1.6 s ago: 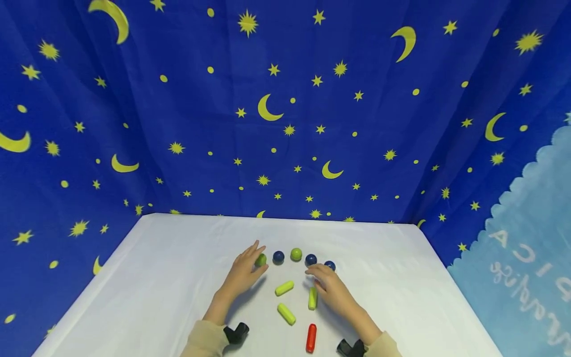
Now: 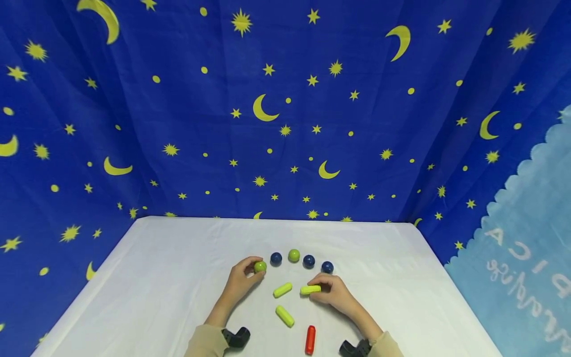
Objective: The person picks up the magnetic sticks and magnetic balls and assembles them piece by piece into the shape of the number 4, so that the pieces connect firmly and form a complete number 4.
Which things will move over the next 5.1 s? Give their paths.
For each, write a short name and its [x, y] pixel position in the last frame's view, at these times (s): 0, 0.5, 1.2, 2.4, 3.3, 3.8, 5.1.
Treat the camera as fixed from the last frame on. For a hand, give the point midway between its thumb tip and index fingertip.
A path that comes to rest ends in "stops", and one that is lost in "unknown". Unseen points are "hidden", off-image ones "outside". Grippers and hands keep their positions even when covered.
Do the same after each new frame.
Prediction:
green magnetic ball: [260, 267] [269, 272] [274, 275] stops
yellow-green magnetic stick: [310, 290] [304, 281] [296, 277] [294, 277] stops
left hand: [262, 266] [268, 272] [276, 275] stops
right hand: [307, 290] [300, 281] [293, 278] [293, 279] [306, 266] [319, 257] [320, 262]

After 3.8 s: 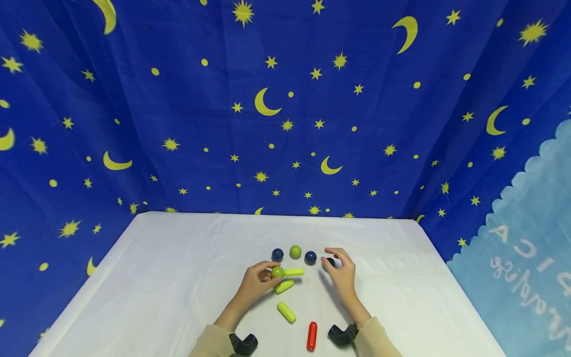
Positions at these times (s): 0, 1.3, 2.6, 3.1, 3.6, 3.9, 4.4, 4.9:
dark blue magnetic ball: [329, 263] [330, 263] [331, 259] [325, 262] [317, 265] [313, 268] [309, 271] [308, 271]
right hand: [321, 254] [322, 259] [325, 255] [317, 258] [308, 264] [305, 267] [301, 271] [301, 271]

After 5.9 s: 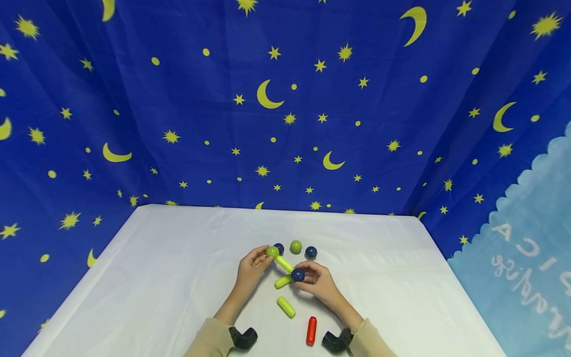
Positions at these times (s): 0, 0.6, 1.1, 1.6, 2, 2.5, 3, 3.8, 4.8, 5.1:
dark blue magnetic ball: [298, 275] [291, 282] [289, 283] [288, 283] [285, 285] stops
red magnetic stick: [311, 331] [311, 331] [311, 331] [311, 331] [311, 331] [311, 331] [311, 331] [312, 331] [309, 327] [310, 316]
dark blue magnetic ball: [279, 248] [279, 246] [277, 243] [267, 230] stops
right hand: [293, 277] [287, 284] [284, 284] [283, 285] [284, 284] [295, 289] [305, 306] [309, 325] [310, 325] [312, 313]

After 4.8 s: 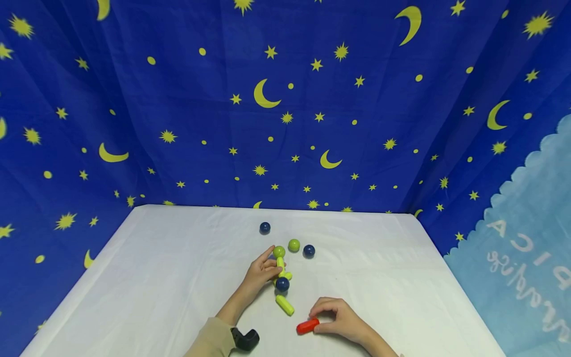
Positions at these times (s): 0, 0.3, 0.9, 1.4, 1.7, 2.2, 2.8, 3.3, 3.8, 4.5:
red magnetic stick: [308, 325] [308, 314] [310, 300] [305, 287] [301, 284] [300, 284] [299, 282] [298, 279] stops
right hand: [308, 323] [310, 311] [312, 298] [307, 286] [303, 284] [302, 283] [302, 282] [302, 281] [301, 278] [301, 275]

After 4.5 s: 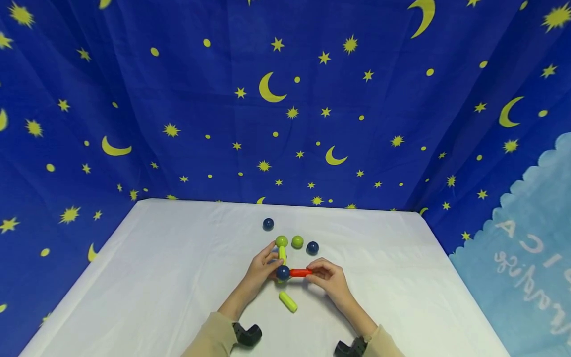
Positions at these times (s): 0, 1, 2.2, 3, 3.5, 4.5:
dark blue magnetic ball: [312, 248] [312, 248] [314, 247] [314, 256] [317, 263] [316, 268]
right hand: [305, 273] [317, 247] [308, 246] [309, 254] [313, 263] [312, 268]

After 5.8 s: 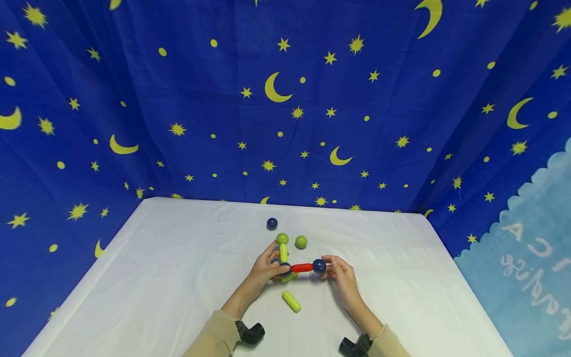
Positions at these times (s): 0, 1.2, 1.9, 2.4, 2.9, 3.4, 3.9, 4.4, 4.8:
yellow-green magnetic stick: [288, 278] [288, 278] [290, 276] [298, 261] [309, 250] stops
right hand: [324, 258] [294, 269] [293, 271] [300, 262] [311, 251] stops

